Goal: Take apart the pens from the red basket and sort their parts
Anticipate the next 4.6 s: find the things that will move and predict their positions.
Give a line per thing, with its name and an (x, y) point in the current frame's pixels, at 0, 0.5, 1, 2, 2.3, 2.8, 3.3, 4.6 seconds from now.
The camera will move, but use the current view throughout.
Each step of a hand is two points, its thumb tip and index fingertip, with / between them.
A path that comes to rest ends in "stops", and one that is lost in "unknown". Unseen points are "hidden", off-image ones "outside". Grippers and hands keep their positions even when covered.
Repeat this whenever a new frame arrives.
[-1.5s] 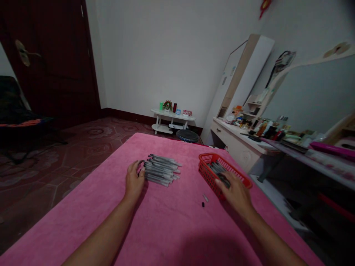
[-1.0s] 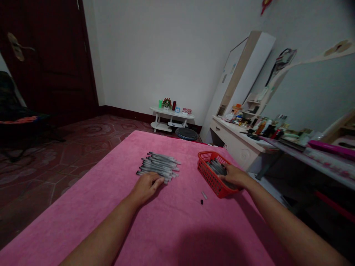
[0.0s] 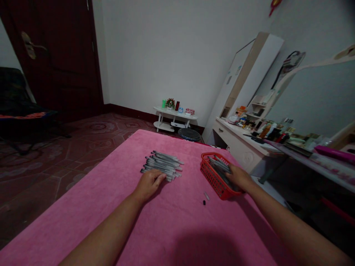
bunch of gel pens: (223, 171) (206, 151) (164, 160) (167, 162) (167, 161) hidden hidden hidden
clear gel pen barrel: hidden hidden hidden hidden hidden (164, 182) (154, 188) (146, 171)
left hand: (165, 174)/(164, 182) (149, 162)/(151, 157) (161, 172)/(163, 159) (156, 167)/(158, 161) (157, 169)/(161, 163) (171, 195)/(179, 192) (164, 195)/(167, 192) (144, 167)/(146, 167)
right hand: (225, 173)/(225, 170) (205, 157)/(204, 155) (167, 163)/(166, 158) (180, 170)/(180, 165) (181, 169)/(179, 168) (177, 173)/(175, 169) (171, 189)/(169, 201) (156, 204)/(153, 199)

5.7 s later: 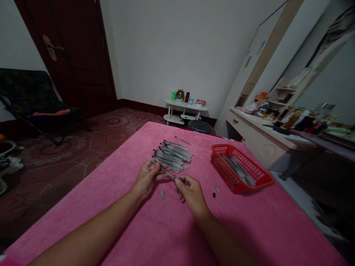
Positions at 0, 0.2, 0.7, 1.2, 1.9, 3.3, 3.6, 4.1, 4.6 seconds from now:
clear gel pen barrel: (165, 171) (165, 171) (164, 172) (163, 172) (161, 171) (149, 162) stops
black pen tip: hidden hidden hidden (176, 184) (167, 211) stops
black ink refill: hidden hidden hidden hidden hidden (180, 179) (198, 170) (197, 178) (196, 175)
left hand: (162, 162)/(159, 163) (163, 163)/(160, 163) (163, 163)/(160, 164) (162, 163)/(161, 164) (164, 164)/(162, 165) (146, 153)/(146, 156) (147, 153)/(147, 157) (148, 153)/(147, 157) (149, 154)/(149, 155)
right hand: (177, 177)/(177, 187) (177, 178)/(177, 186) (175, 181)/(175, 186) (175, 184)/(175, 189) (174, 189)/(174, 194) (190, 188)/(192, 192) (205, 179)/(206, 185) (196, 190)/(203, 195) (194, 188)/(196, 191)

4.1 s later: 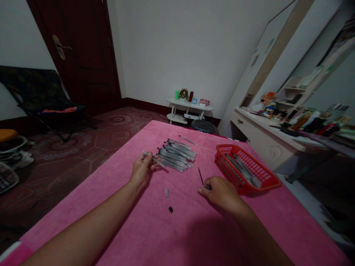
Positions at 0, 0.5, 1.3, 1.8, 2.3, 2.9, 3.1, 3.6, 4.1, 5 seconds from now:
clear gel pen barrel: (155, 161) (155, 161) (134, 150) (137, 155) stops
clear gel pen barrel: hidden hidden hidden hidden hidden hidden (169, 165) (167, 166) (170, 162) (161, 161)
left hand: (153, 152)/(152, 155) (154, 152)/(154, 154) (143, 150)/(136, 145) (141, 156)/(139, 155) (139, 157)/(143, 156) (145, 157)/(150, 156) (156, 162)/(161, 161) (170, 176)/(175, 178) (171, 166)/(173, 160) (165, 160)/(163, 161)
right hand: (201, 189)/(208, 195) (198, 187)/(200, 191) (184, 175)/(181, 171) (182, 172)/(181, 168) (182, 172)/(180, 168) (182, 172)/(181, 169) (182, 172)/(182, 169) (183, 172)/(181, 171) (180, 174)/(179, 173) (173, 194)/(178, 196)

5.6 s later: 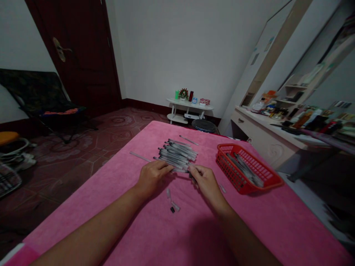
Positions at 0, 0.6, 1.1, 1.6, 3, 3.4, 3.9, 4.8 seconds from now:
clear gel pen barrel: (171, 166) (171, 168) (170, 169) (170, 170) (169, 169) (162, 166) (143, 152) (142, 156)
black ink refill: hidden hidden hidden hidden (183, 172) (188, 171) (194, 171) (188, 175)
left hand: (174, 174)/(175, 169) (172, 175)/(173, 172) (172, 175)/(172, 173) (171, 175)/(172, 173) (171, 174)/(172, 172) (166, 171)/(168, 168) (144, 153)/(150, 150) (162, 161)/(167, 157)
right hand: (190, 165)/(191, 178) (187, 171)/(188, 179) (186, 174)/(186, 174) (187, 173)/(188, 180) (188, 173)/(190, 175) (196, 170)/(199, 174) (205, 164)/(207, 169) (196, 169)/(199, 174)

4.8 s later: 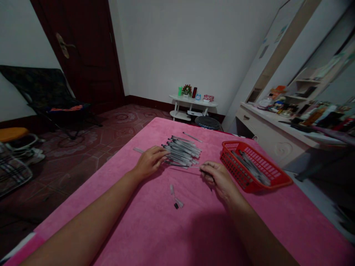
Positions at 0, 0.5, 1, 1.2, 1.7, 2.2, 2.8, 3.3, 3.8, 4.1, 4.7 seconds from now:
clear gel pen barrel: hidden hidden hidden hidden hidden hidden hidden (171, 161) (173, 166) (174, 167) (176, 172)
black ink refill: (193, 172) (216, 154) (214, 175) stops
black pen tip: hidden hidden hidden hidden (187, 189) (191, 211) stops
black pen tip: hidden (225, 192) (225, 192) (225, 192) (225, 192) (225, 189) (224, 186) (212, 191) (202, 213) stops
clear pen cap: (228, 186) (228, 186) (228, 186) (228, 186) (228, 186) (226, 185) (225, 183) (214, 189) (194, 201) stops
left hand: (165, 158)/(171, 154) (173, 167)/(177, 163) (174, 168)/(177, 165) (174, 169)/(177, 167) (174, 170)/(176, 168) (174, 171)/(178, 170) (174, 168)/(180, 166) (176, 169)/(181, 167) (175, 171)/(177, 170) (181, 174)/(183, 172) (180, 175)/(178, 177)
right hand: (201, 166)/(204, 171) (229, 157)/(230, 162) (230, 182)/(235, 186) (226, 167)/(228, 172) (187, 195)/(182, 195) (222, 191)/(221, 178) (232, 193)/(224, 188) (220, 201)/(214, 199) (192, 180)/(190, 175) (187, 174)/(189, 182) (193, 175)/(191, 183)

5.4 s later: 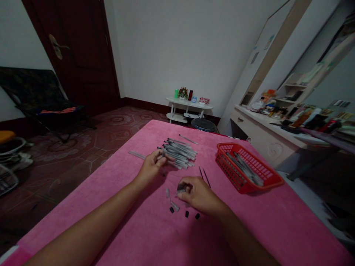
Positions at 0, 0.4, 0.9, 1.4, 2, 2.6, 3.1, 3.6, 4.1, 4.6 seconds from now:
clear gel pen barrel: (161, 156) (167, 164) (170, 166) (170, 167) (170, 167) (170, 166) (163, 162) (162, 159) (152, 165) (154, 149)
clear pen cap: (181, 192) (176, 201) stops
black pen tip: hidden hidden hidden hidden hidden (183, 178) (185, 186) (184, 198) stops
left hand: (168, 158)/(167, 159) (164, 156)/(163, 156) (168, 158)/(165, 159) (169, 159)/(166, 161) (169, 159)/(166, 161) (169, 160)/(166, 161) (163, 155)/(160, 157) (161, 152)/(159, 151) (153, 144)/(157, 151) (160, 148)/(165, 157)
right hand: (180, 195)/(179, 193) (180, 175)/(179, 186) (181, 176)/(181, 183) (182, 176)/(182, 182) (182, 176)/(182, 182) (182, 175)/(182, 182) (181, 190)/(183, 190) (186, 185)/(186, 190) (187, 187)/(186, 190) (187, 181)/(189, 186)

